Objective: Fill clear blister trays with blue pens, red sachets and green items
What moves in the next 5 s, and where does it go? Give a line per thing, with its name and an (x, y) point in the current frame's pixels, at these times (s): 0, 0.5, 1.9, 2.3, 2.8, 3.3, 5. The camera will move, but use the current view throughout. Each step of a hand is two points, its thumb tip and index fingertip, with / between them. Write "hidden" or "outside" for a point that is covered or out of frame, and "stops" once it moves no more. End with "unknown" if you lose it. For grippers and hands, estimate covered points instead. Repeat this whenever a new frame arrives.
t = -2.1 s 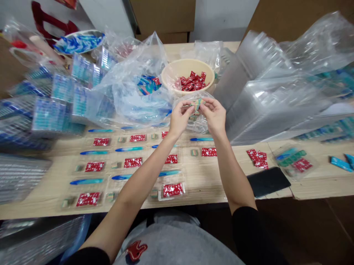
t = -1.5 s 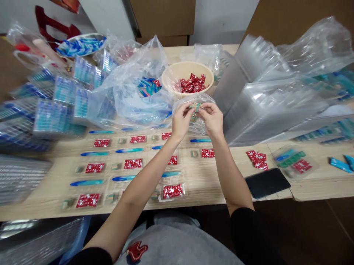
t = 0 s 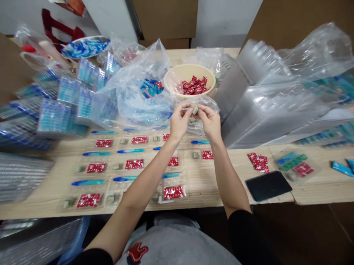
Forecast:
small green items: (195, 110) (195, 108) (191, 110) (194, 110) (187, 107) (193, 114) (62, 178)
left hand: (193, 107)/(191, 105) (193, 109)/(194, 103) (188, 105)/(193, 107) (193, 112)/(195, 106) (186, 108)/(185, 108) (190, 116)/(190, 115) (64, 181)/(72, 177)
right hand: (196, 109)/(193, 107) (194, 111)/(194, 107) (190, 116)/(191, 108) (193, 112)/(194, 108) (192, 117)/(189, 117) (193, 111)/(191, 111) (49, 188)/(67, 178)

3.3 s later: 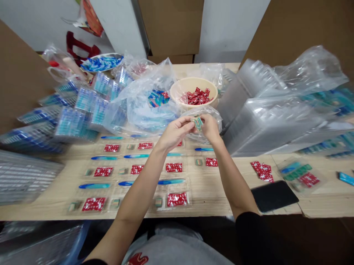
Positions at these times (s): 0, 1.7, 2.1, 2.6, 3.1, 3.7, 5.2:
small green items: (197, 122) (75, 179) hidden hidden hidden hidden hidden
left hand: (196, 124)/(195, 123) (76, 182)/(83, 179) (38, 194)/(46, 188) (42, 195)/(49, 190) (42, 195)/(50, 189) (10, 224)/(22, 215) outside
right hand: (197, 119)/(195, 119) (63, 188)/(79, 179) (76, 150)/(84, 151) (91, 143)/(96, 140) (98, 141)/(99, 140) (62, 147)/(70, 145) outside

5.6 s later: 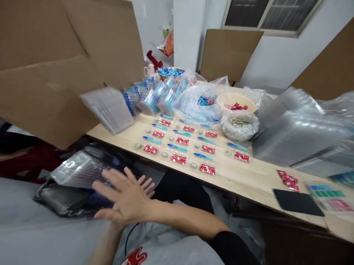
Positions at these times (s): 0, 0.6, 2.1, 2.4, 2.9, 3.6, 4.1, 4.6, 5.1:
clear blister tray with pen and sachet: (205, 164) (205, 164) (205, 164) (205, 164) (204, 165) (207, 149) (207, 146) (203, 152) (176, 153)
left hand: (131, 178)/(140, 166) (150, 158)/(150, 151) (206, 150)/(205, 147) (224, 142)/(239, 155) (193, 173)/(191, 160) (196, 152)/(195, 147) (196, 144)/(195, 146) (187, 150)/(189, 150) (160, 150)/(162, 150)
right hand: (117, 179)/(115, 168) (165, 161)/(160, 149) (223, 165)/(224, 156) (232, 158)/(235, 148) (220, 166)/(218, 168) (222, 153)/(220, 153) (218, 151)/(216, 150) (215, 155)/(216, 157) (188, 154)/(188, 155)

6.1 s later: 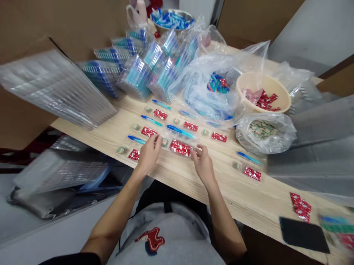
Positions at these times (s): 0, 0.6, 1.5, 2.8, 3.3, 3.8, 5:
clear blister tray with pen and sachet: (179, 141) (182, 152) (134, 159) (147, 122) (139, 122) stops
clear blister tray with pen and sachet: (249, 167) (249, 167) (249, 167) (249, 167) (249, 167) (244, 167) (223, 177)
clear blister tray with pen and sachet: (217, 132) (217, 132) (217, 132) (217, 132) (217, 132) (217, 132) (220, 171)
left hand: (160, 139)/(162, 137) (163, 145)/(164, 145) (109, 153)/(113, 154) (126, 113)/(130, 117) unknown
right hand: (192, 152)/(194, 148) (196, 160)/(199, 158) (149, 164)/(153, 163) (155, 132)/(158, 127) (184, 146)/(193, 132) (254, 182)/(249, 180) (244, 184)/(239, 179)

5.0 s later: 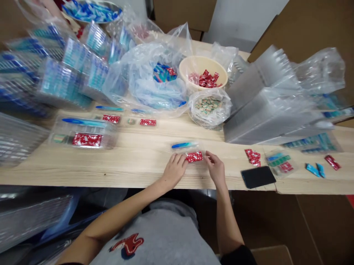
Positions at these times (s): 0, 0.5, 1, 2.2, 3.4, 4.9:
clear blister tray with pen and sachet: (188, 152) (189, 154) (181, 157) hidden hidden hidden
clear blister tray with pen and sachet: (144, 119) (143, 118) (170, 142) (182, 153) hidden hidden
clear blister tray with pen and sachet: (108, 115) (108, 115) (108, 115) (145, 122) (183, 151) (92, 127)
left hand: (186, 165)/(187, 163) (138, 127)/(140, 125) (165, 154)/(166, 152) (148, 130)/(151, 124) (168, 165)/(171, 157) (37, 127)/(57, 122)
right hand: (204, 155)/(203, 153) (204, 154)/(203, 153) (197, 157)/(195, 156) (196, 158)/(195, 156) (200, 151)/(199, 148) (101, 133)/(104, 132)

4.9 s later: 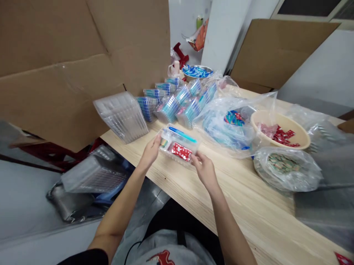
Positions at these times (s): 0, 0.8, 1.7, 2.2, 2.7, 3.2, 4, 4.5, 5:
clear blister tray with pen and sachet: (179, 145) (170, 138) (175, 142) (175, 140) (175, 140) (175, 140) (175, 140) (176, 138) (177, 133)
empty clear blister tray: hidden hidden hidden hidden (349, 239) (227, 172) (171, 137) (175, 137) (176, 132)
left hand: (160, 136)/(166, 136) (154, 128)/(154, 127) unknown
right hand: (192, 155)/(188, 154) (180, 140)/(182, 136) (184, 150)/(195, 136) outside outside (247, 174)/(245, 168) (183, 138)/(183, 134) (181, 134)/(180, 127) (180, 132)/(182, 127)

